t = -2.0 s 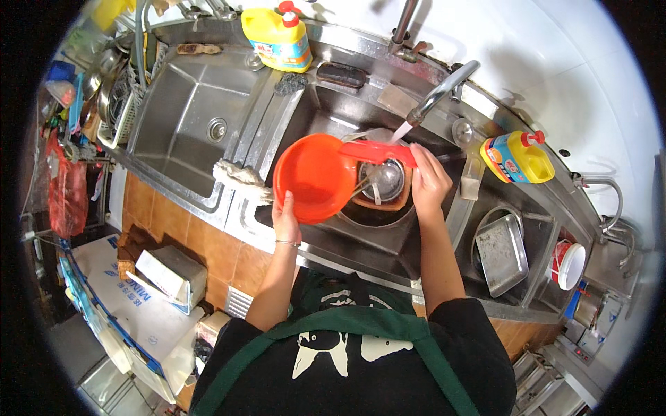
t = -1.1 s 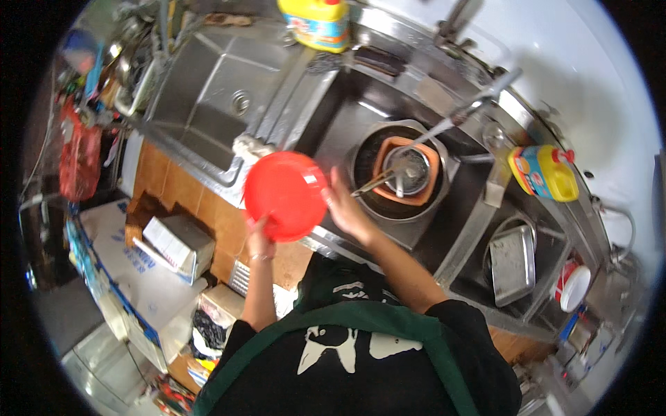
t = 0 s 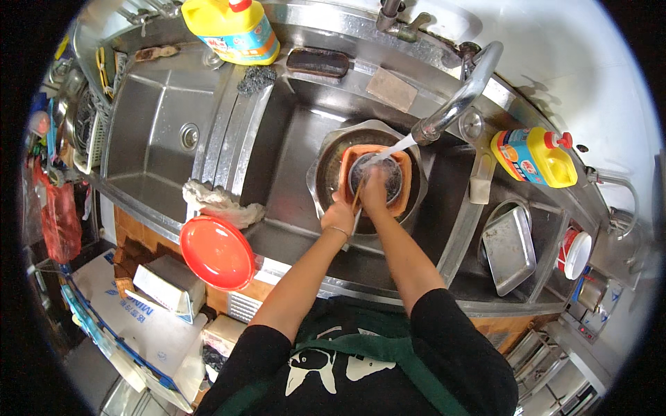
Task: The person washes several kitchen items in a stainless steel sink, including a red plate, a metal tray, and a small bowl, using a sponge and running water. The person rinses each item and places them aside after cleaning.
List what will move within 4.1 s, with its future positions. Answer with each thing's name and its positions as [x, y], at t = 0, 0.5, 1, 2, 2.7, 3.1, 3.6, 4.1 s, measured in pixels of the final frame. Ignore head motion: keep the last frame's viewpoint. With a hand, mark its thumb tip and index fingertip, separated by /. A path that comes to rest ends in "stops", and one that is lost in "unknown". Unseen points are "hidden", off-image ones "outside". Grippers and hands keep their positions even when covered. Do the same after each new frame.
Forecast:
bunch of metal spoons and chopsticks: [358, 198] [369, 222] [394, 185] [370, 181] [389, 178] [388, 173] [387, 183] [367, 146]
left hand: [352, 205]/[336, 196] [371, 196]/[383, 173] [364, 173]/[351, 157] [367, 151]/[370, 157] [380, 144]/[376, 140] [381, 130]/[373, 138] [390, 156]/[395, 150] [374, 121]/[374, 101]
right hand: [368, 183]/[375, 169] [375, 194]/[392, 178] [390, 163]/[387, 165] [378, 162]/[380, 156] [386, 153]/[379, 144] [384, 140]/[374, 144] [396, 177]/[394, 174] [388, 136]/[381, 125]

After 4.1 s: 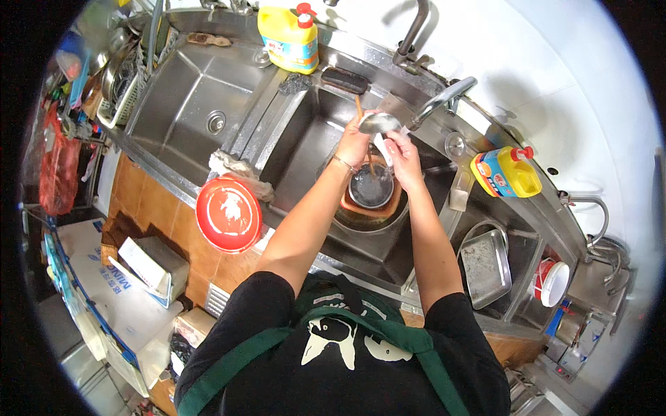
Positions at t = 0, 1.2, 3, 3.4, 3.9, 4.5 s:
bunch of metal spoons and chopsticks: [375, 137] [205, 244] [191, 242] [185, 251] [158, 296] [113, 290]
small steel bowl: [370, 185] [370, 185] [442, 282] [425, 241] [297, 178] [129, 88]
left hand: [381, 127]/[383, 113] [200, 217]/[202, 211] [197, 223]/[195, 219] [185, 242]/[182, 238] [156, 285]/[155, 282] [109, 287]/[110, 284]
right hand: [389, 142]/[385, 134] [370, 190]/[379, 182] [452, 287]/[459, 288] [446, 255]/[452, 259] [345, 171]/[346, 156] [147, 80]/[144, 82]

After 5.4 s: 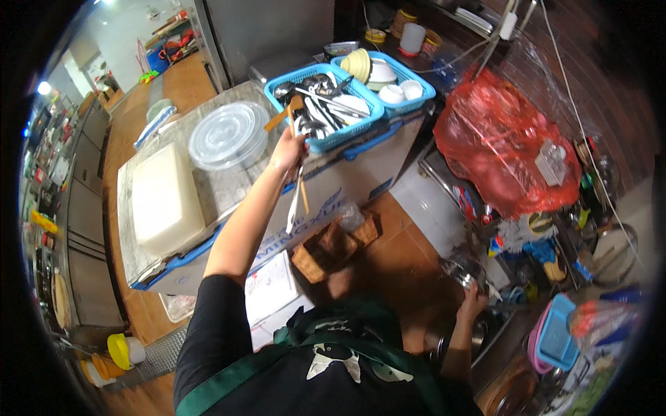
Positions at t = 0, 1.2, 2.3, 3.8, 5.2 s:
bunch of metal spoons and chopsticks: [298, 166] [320, 118] hidden hidden hidden
small steel bowl: [464, 272] [387, 62] hidden hidden hidden
left hand: [304, 133]/[305, 131] [318, 115]/[304, 119] outside unknown
right hand: [473, 282]/[474, 278] [399, 63]/[402, 63] [221, 320]/[215, 318] unknown

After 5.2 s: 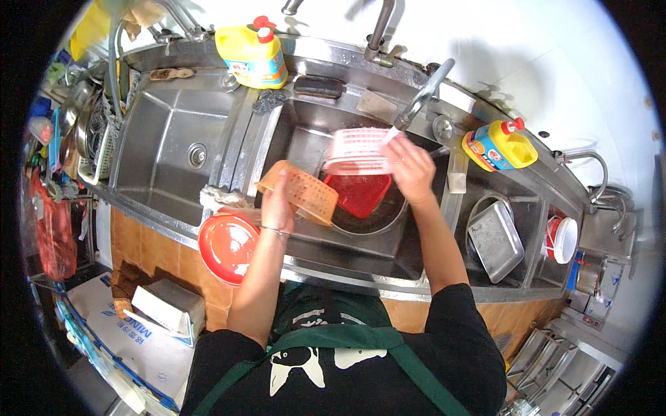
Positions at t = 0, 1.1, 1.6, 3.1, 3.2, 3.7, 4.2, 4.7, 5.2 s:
orange plastic basket: [299, 193] [294, 202] [283, 209] [261, 213] [262, 213] [279, 207] [289, 185] [266, 212] [272, 205]
pink plastic basket: [360, 152] [289, 161] [292, 172] hidden hidden hidden [303, 196] [274, 203] [281, 200]
red plastic basket: [358, 191] [355, 189] [360, 192] [278, 179] [279, 179] [295, 182] [305, 188] [270, 199] [281, 191]
red plastic basket: hidden hidden hidden [355, 190] [356, 188] [373, 148] [326, 163] [283, 160] [293, 166]
pale green plastic basket: hidden hidden hidden hidden hidden [361, 171] [361, 171] [359, 188] [379, 160]
left hand: [286, 170]/[293, 167] [289, 179]/[280, 159] [277, 184]/[275, 171] [253, 188]/[250, 173] [252, 186]/[250, 172] [281, 183]/[266, 162] [292, 170]/[293, 156] [240, 175]/[244, 160] [257, 169]/[252, 158]
right hand: [399, 161]/[391, 149] [381, 178]/[382, 175] [382, 183]/[385, 175] [369, 168]/[368, 166] [368, 171]/[366, 167] [392, 168]/[388, 154] [350, 208]/[347, 206] [378, 191]/[383, 185] [388, 175]/[376, 161]

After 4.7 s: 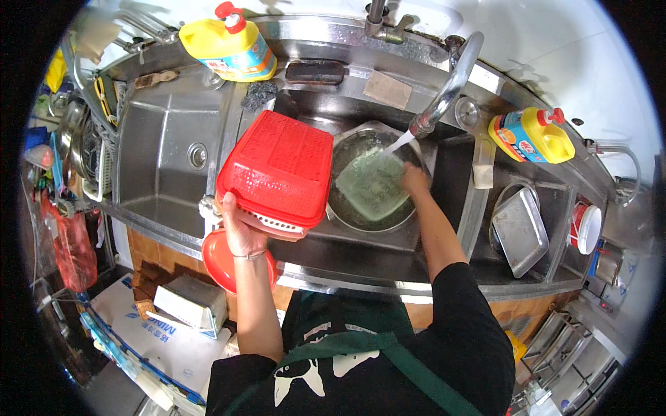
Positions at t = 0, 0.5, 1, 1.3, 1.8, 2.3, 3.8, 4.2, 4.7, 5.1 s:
red plastic plate: [231, 262] [231, 262] [231, 262] [231, 262] [231, 262] [231, 262] [231, 262] [231, 262] [272, 294] [255, 324]
orange plastic basket: [265, 229] [271, 220] [353, 229] [350, 236] [330, 251] [325, 241] hidden hidden hidden hidden
pink plastic basket: [273, 219] [281, 214] [356, 218] [346, 224] [326, 243] [329, 233] hidden hidden hidden hidden
red plastic basket: [271, 210] [281, 203] [354, 205] [342, 213] [321, 234] [337, 224] hidden [251, 222] [182, 205] [208, 211]
red plastic basket: [278, 168] [291, 173] [357, 198] [346, 208] [324, 230] [342, 220] hidden [254, 218] [183, 201] [210, 207]
pale green plastic basket: [373, 185] [391, 186] [386, 246] [405, 271] [345, 267] [369, 296] [280, 306] [240, 211] [161, 198] [186, 226]
left hand: [228, 196]/[234, 173] [248, 184]/[243, 168] [331, 181]/[336, 171] [318, 186]/[336, 163] [292, 212]/[307, 182] [289, 209]/[316, 175] [204, 216]/[233, 174] [188, 156]/[223, 133] [135, 158]/[156, 134] [174, 160]/[191, 139]
right hand: [396, 179]/[401, 172] [406, 172]/[390, 157] [403, 212]/[389, 196] [395, 260]/[386, 252] [459, 85]/[460, 72] [446, 180]/[418, 178] [401, 186]/[381, 131] [323, 232]/[323, 215] [338, 257]/[348, 243] [359, 270]/[349, 241]

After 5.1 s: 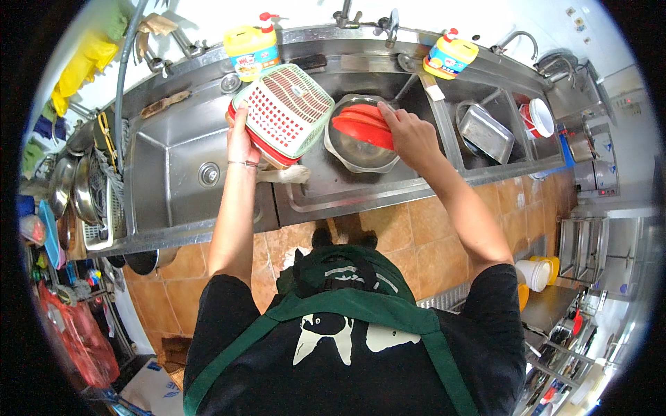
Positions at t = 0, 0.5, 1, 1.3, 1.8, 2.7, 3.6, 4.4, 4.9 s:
red plastic plate: [364, 129] [502, 77] [529, 180] [477, 350] outside hidden outside outside outside
orange plastic basket: hidden hidden [301, 153] [400, 216] [509, 387] outside outside outside outside
pink plastic basket: hidden hidden hidden hidden [503, 389] hidden hidden outside outside
red plastic basket: [266, 152] [304, 118] [298, 145] [416, 289] [497, 390] hidden outside outside outside
red plastic basket: [268, 148] [301, 113] [298, 140] [412, 208] [495, 391] hidden outside outside outside
pale green plastic basket: [284, 111] [256, 68] [294, 110] [430, 193] [488, 394] hidden hidden hidden outside
left hand: [242, 105]/[249, 98] [195, 81]/[220, 61] [247, 113]/[262, 100] [440, 191]/[431, 170] [482, 393]/[486, 390] outside outside outside outside
right hand: [397, 126]/[385, 103] [517, 102]/[527, 82] [499, 174]/[511, 164] [456, 331]/[468, 329] outside outside outside outside outside

